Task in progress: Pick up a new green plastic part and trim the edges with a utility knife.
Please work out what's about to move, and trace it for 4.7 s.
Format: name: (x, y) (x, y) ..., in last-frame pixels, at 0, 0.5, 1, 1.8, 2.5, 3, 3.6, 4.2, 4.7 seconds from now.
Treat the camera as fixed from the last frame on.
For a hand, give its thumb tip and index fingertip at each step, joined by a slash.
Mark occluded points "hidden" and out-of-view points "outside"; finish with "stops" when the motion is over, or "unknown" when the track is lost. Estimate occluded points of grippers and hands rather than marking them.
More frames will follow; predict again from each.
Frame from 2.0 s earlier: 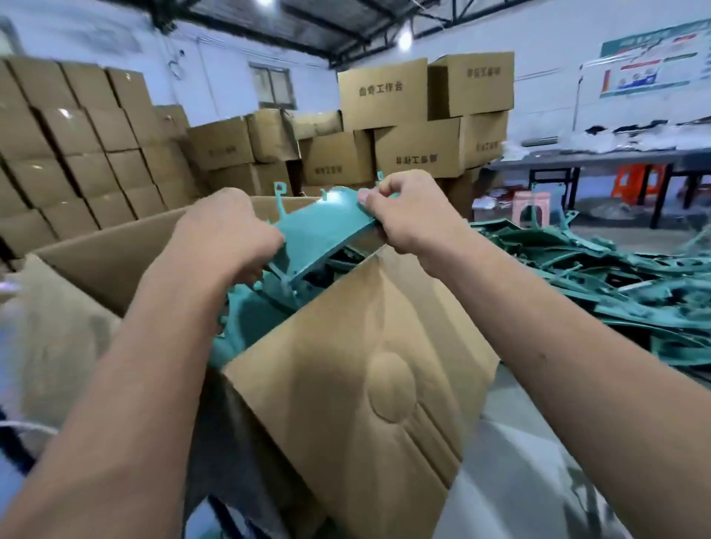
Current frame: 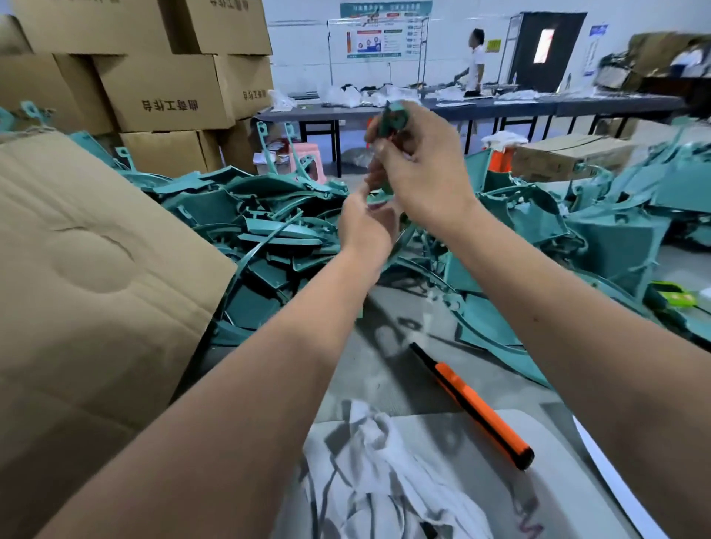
curved green plastic part: (391, 124) (413, 254) (429, 242) (308, 255) (314, 376) (318, 382) (310, 374) (317, 376) (318, 376)
orange and black utility knife: (475, 407) (475, 407) (475, 407) (445, 380) (362, 393) (355, 409) (359, 400) (373, 385) (373, 385)
left hand: (387, 207)/(395, 194) (404, 287)/(403, 253) (391, 250)/(411, 215) (268, 237)/(275, 244) (284, 329)/(304, 366) (297, 331)/(326, 367) (295, 330)/(314, 371) (298, 333)/(310, 368) (301, 334)/(313, 367)
right hand: (385, 148)/(376, 147) (434, 234)/(427, 260) (467, 253)/(450, 257) (432, 384)/(453, 376) (351, 378)/(367, 393) (346, 391)/(367, 410) (349, 384)/(373, 399) (364, 358)/(382, 383) (366, 362)/(386, 385)

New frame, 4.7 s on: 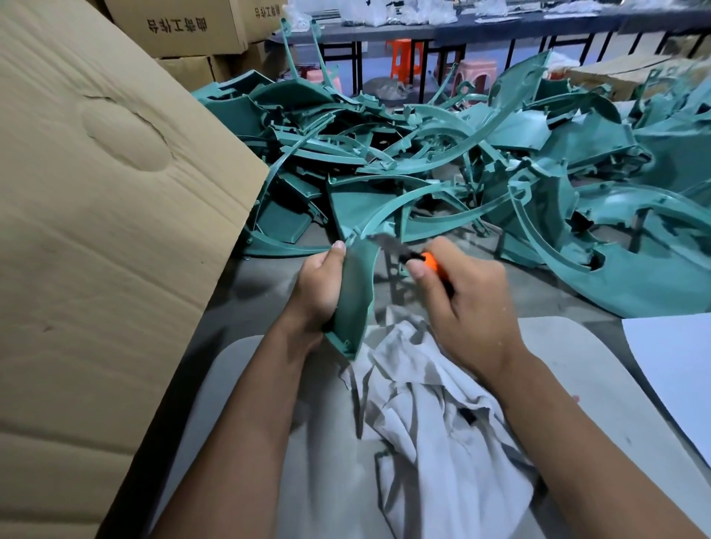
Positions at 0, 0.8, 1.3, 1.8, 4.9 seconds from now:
orange and black utility knife: (431, 264) (442, 261) (426, 268) (436, 262) (446, 256)
left hand: (338, 242)/(352, 273) (350, 235)/(354, 266) (366, 243)/(373, 274) (360, 253)/(372, 276) (387, 277)/(409, 292)
right hand: (414, 257)/(432, 283) (435, 250)/(442, 284) (417, 255)/(431, 286) (421, 249)/(435, 278) (431, 254)/(438, 268)

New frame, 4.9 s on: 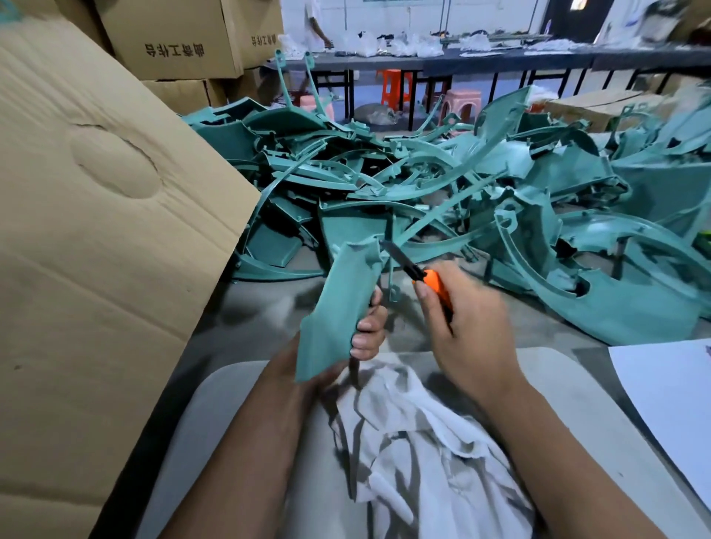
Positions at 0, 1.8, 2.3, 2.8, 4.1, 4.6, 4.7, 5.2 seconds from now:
curved green plastic part: (339, 306) hidden hidden (289, 290) (335, 300) (343, 292) (344, 290) (351, 284)
orange and black utility knife: (434, 284) (435, 279) (476, 264) (490, 257) (427, 286) (458, 265) (428, 275) (473, 282)
right hand: (420, 282)/(427, 296) (426, 273)/(435, 304) (466, 257)/(466, 281) (489, 251)/(482, 252) (425, 290)/(423, 277) (456, 270)/(455, 258) (426, 280)/(419, 284) (478, 251)/(444, 274)

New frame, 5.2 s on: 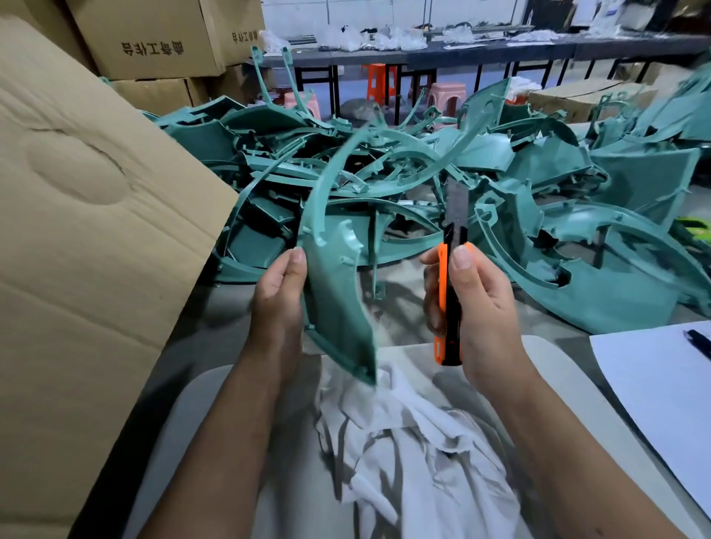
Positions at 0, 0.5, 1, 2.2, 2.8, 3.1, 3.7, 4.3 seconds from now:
curved green plastic part: (333, 283) (346, 246) (452, 256) (357, 225) (385, 226) (380, 228) (400, 258) (416, 231)
orange and black utility knife: (452, 278) (465, 275) (533, 268) (421, 283) (456, 262) (467, 259) (497, 271) (486, 272)
left hand: (302, 253)/(327, 254) (315, 262)/(314, 223) (341, 296)/(346, 264) (358, 283)/(354, 312) (359, 278)/(338, 315) (350, 279)/(335, 314) (364, 304)/(308, 331) (344, 260)/(334, 264)
right hand: (455, 247)/(425, 270) (422, 272)/(438, 273) (495, 242)/(497, 258) (407, 281)/(416, 304) (441, 261)/(445, 290) (457, 254)/(465, 284) (471, 242)/(465, 257) (438, 262)/(466, 276)

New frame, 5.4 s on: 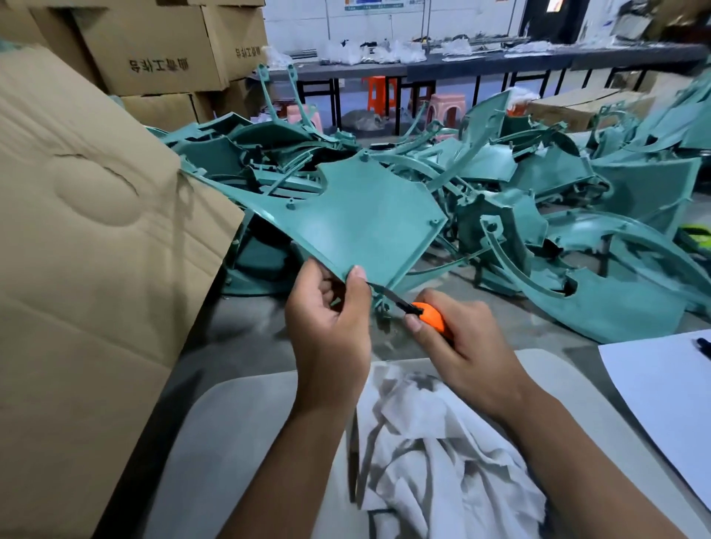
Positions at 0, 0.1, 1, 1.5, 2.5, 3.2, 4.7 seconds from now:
curved green plastic part: (361, 220) (378, 214) (388, 245) (383, 237) (365, 207) (386, 253) (347, 331)
orange and black utility knife: (427, 317) (435, 315) (539, 281) (462, 299) (434, 321) (524, 281) (515, 262)
left hand: (357, 266)/(362, 259) (363, 267)/(369, 266) (361, 279)/(377, 259) (372, 276)/(385, 263) (362, 259)/(368, 275) (345, 261)/(349, 258) (329, 345)/(341, 313)
right hand: (405, 315)/(420, 331) (410, 312)/(428, 334) (534, 244)/(516, 288) (421, 289)/(436, 323) (397, 313)/(429, 340) (522, 245)/(519, 268) (509, 256)/(510, 282)

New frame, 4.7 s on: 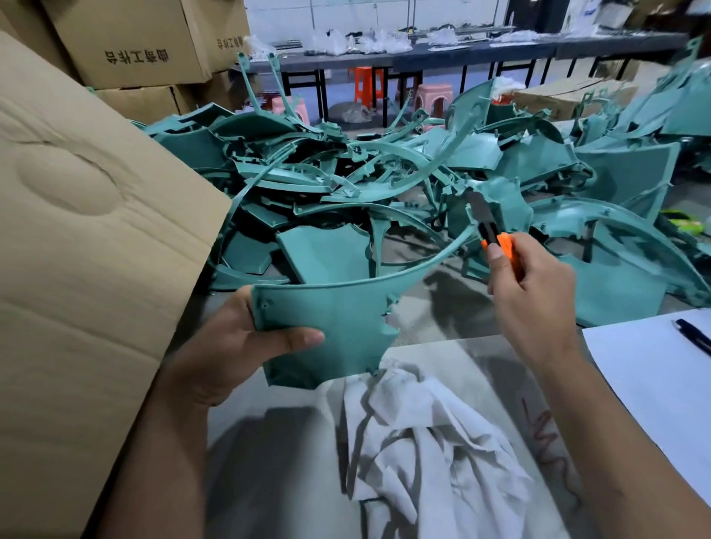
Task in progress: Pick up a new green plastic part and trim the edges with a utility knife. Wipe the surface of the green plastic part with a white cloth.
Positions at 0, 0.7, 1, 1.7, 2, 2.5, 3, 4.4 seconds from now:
curved green plastic part: (333, 322) (333, 325) (322, 295) (356, 278) (366, 280) (358, 272) (342, 272) (353, 293)
orange and black utility knife: (500, 249) (490, 256) (495, 252) (434, 273) (442, 262) (448, 263) (433, 278) hidden
white cloth: (431, 453) (431, 453) (431, 453) (431, 453) (431, 453) (431, 453) (431, 453) (429, 267)
left hand: (315, 337)/(327, 304) (315, 337)/(326, 294) (309, 296)/(306, 270) (342, 283)/(360, 266) (354, 285)/(367, 277) (345, 282)/(357, 269) (333, 283)/(347, 275) (341, 287)/(345, 263)
right hand: (494, 244)/(495, 269) (483, 253)/(494, 281) (485, 249)/(489, 273) (422, 270)/(420, 280) (431, 265)/(429, 272) (435, 264)/(433, 274) (422, 280)/(418, 281) (481, 236)/(417, 232)

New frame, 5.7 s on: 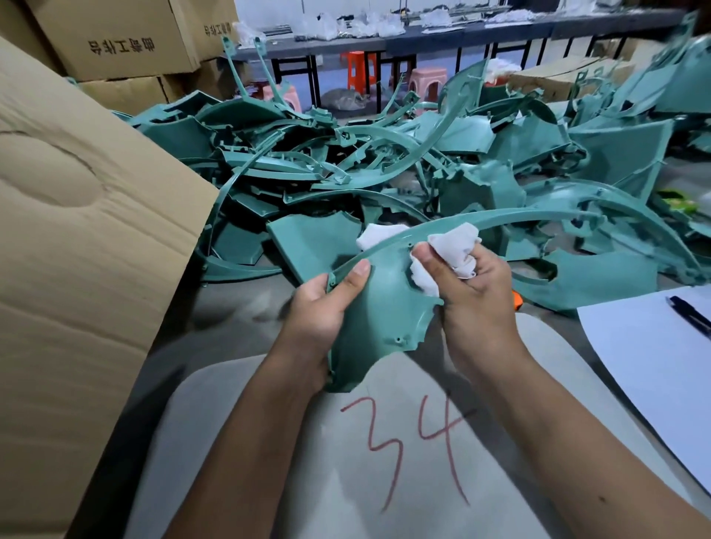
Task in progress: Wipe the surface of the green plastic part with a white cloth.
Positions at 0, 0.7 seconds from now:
curved green plastic part: (383, 300) (324, 278)
white cloth: (442, 253) (479, 248)
left hand: (365, 264)/(374, 274) (306, 255)/(315, 262)
right hand: (415, 246)/(415, 250) (523, 205)/(504, 209)

